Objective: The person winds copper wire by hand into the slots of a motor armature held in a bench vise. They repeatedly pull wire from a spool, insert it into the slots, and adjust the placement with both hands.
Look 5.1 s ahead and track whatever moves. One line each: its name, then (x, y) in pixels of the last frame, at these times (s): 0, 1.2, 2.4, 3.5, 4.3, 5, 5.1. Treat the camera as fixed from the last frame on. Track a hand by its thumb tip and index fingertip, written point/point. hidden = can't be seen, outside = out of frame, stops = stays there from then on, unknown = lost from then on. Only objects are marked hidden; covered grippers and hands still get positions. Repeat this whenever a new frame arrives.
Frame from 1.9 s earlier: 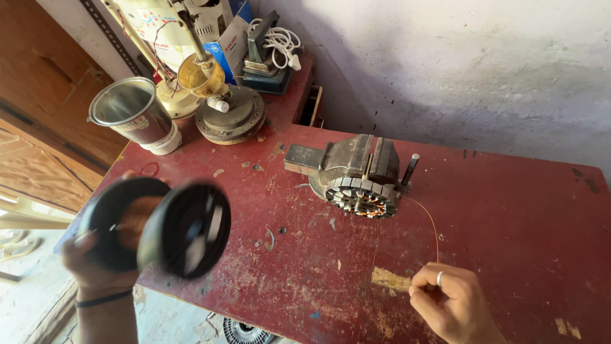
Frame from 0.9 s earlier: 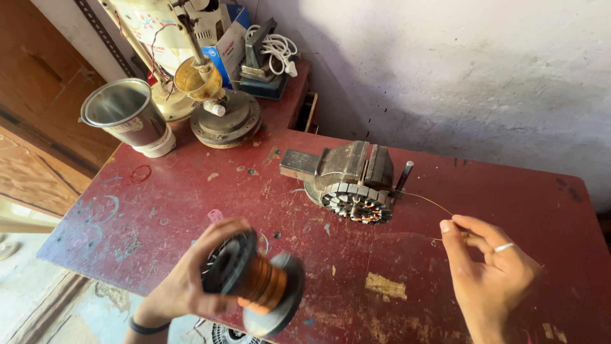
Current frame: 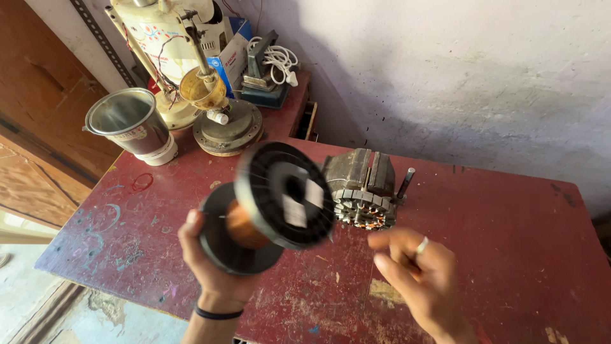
black spool of copper wire: (265, 212) (249, 287) (242, 293) stops
copper wire strand: (374, 241) (408, 246) (374, 224) (351, 243) (369, 194) (381, 214) (380, 215)
left hand: (190, 213)/(232, 192) (301, 299)/(281, 215) (360, 220)/(367, 196) (352, 218)/(369, 209) (355, 221)/(356, 190) (356, 218)/(364, 196) (357, 218)/(365, 195)
right hand: (381, 262)/(374, 248) (398, 193)/(393, 179) (376, 222)/(375, 226) (351, 252)/(351, 268) (373, 193)/(375, 191) (385, 217)/(381, 217) (385, 217)/(380, 217)

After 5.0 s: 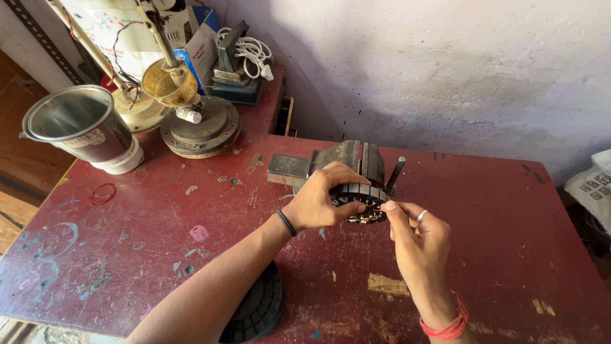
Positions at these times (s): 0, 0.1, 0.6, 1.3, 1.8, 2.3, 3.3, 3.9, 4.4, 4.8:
copper wire strand: (385, 204) (385, 206) (371, 223) (336, 271) (367, 231) (359, 215) (375, 192) (378, 195) (386, 211) (384, 214)
left hand: (361, 210)/(367, 188) (362, 211)/(368, 186) (348, 204)/(365, 186) (363, 208)/(370, 180) (358, 208)/(368, 173) (354, 207)/(371, 175) (356, 211)/(354, 194) (353, 207)/(360, 185) (358, 204)/(364, 185) (351, 203)/(364, 183)
right hand: (391, 207)/(385, 207) (390, 207)/(384, 208) (379, 222)/(374, 230) (334, 288)/(335, 304) (371, 240)/(372, 239) (362, 218)/(359, 214) (380, 195)/(379, 189) (380, 202)/(382, 195) (393, 213)/(387, 216) (389, 214)/(383, 220)

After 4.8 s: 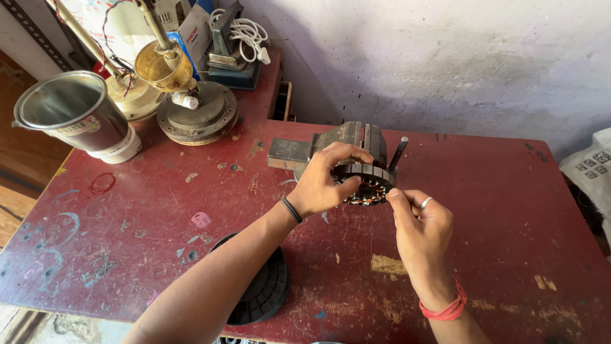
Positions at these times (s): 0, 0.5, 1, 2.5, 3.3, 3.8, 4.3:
copper wire strand: (388, 192) (385, 192) (376, 205) (375, 199) (370, 207) (370, 218) (361, 234)
left hand: (354, 181)/(368, 161) (349, 179)/(364, 162) (365, 184)/(370, 162) (361, 180)/(364, 163) (356, 184)/(362, 167) (357, 187)/(363, 167) (364, 189)/(371, 159)
right hand: (393, 192)/(387, 199) (391, 192)/(386, 200) (381, 207)/(376, 216) (380, 200)/(375, 206) (375, 210)/(370, 219) (377, 219)/(372, 230) (364, 239)/(362, 256)

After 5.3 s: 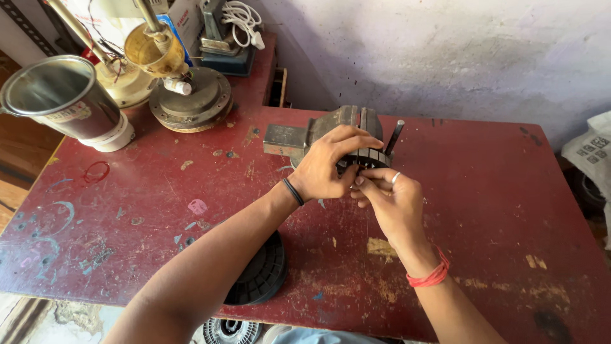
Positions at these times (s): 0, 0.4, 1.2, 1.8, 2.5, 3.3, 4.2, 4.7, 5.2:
copper wire strand: (358, 178) (363, 178) (367, 153) (371, 148) (379, 148) (371, 202) (376, 200) (357, 198) (372, 211)
left hand: (347, 170)/(378, 143) (350, 176)/(374, 160) (365, 176)/(364, 169) (367, 172)/(370, 146) (357, 169)/(371, 150) (348, 170)/(367, 149) (352, 169)/(369, 153) (355, 174)/(364, 153) (362, 175)/(367, 147)
right hand: (362, 178)/(359, 175) (360, 176)/(355, 181) (377, 155)/(374, 151) (377, 151)/(374, 148) (385, 152)/(377, 145) (389, 216)/(369, 187) (394, 210)/(389, 207) (363, 258)/(353, 248) (350, 287)/(336, 281)

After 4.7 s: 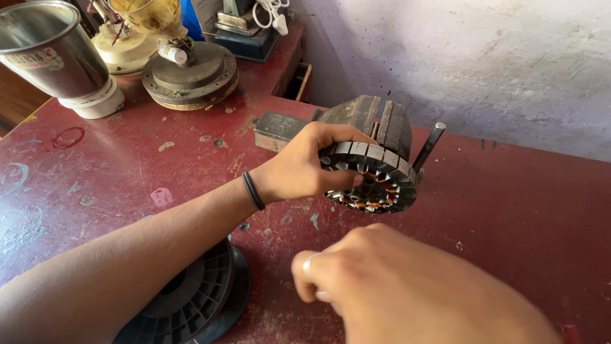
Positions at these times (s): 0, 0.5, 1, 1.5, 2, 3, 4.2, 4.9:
copper wire strand: (351, 220) (372, 245) (374, 241) (425, 208) (408, 190) (394, 197) (368, 242) (354, 234)
left hand: (358, 183)/(377, 155) (368, 186)/(382, 144) (332, 175)/(379, 147) (369, 200)/(355, 183) (363, 170)/(386, 132) (352, 166)/(380, 144) (348, 173)/(381, 149) (351, 172)/(377, 145)
right hand: (341, 324)/(330, 301) outside (381, 234)/(370, 209) (424, 187)/(396, 171) (422, 159)/(407, 139) (412, 177)/(399, 131) (396, 288)/(382, 273) outside/(338, 341)

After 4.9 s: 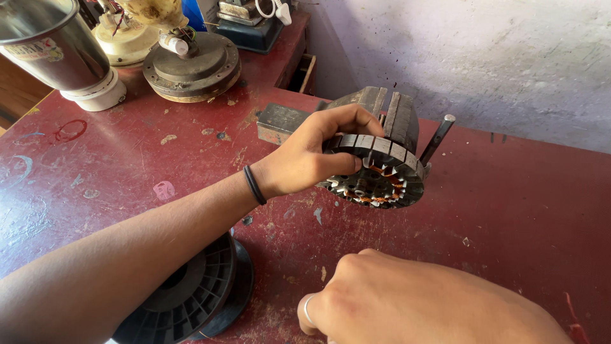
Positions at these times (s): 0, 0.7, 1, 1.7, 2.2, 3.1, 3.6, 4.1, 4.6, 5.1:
copper wire strand: (358, 229) (318, 270) (370, 243) (384, 237) (405, 158) (404, 172) (402, 155) (403, 150) (398, 155) (375, 242)
left hand: (355, 166)/(382, 137) (366, 174)/(384, 135) (345, 165)/(385, 124) (379, 186)/(379, 179) (375, 166)/(390, 134) (377, 161)/(387, 132) (355, 164)/(387, 136) (353, 164)/(378, 139) (370, 163)/(384, 143) (362, 169)/(378, 145)
right hand: outside/(341, 339) outside (389, 252)/(363, 209) (392, 212)/(375, 196) (421, 158)/(412, 134) (416, 161)/(407, 151) (417, 148)/(406, 132) (418, 149)/(407, 132) (415, 155)/(405, 141) (380, 236)/(384, 207)

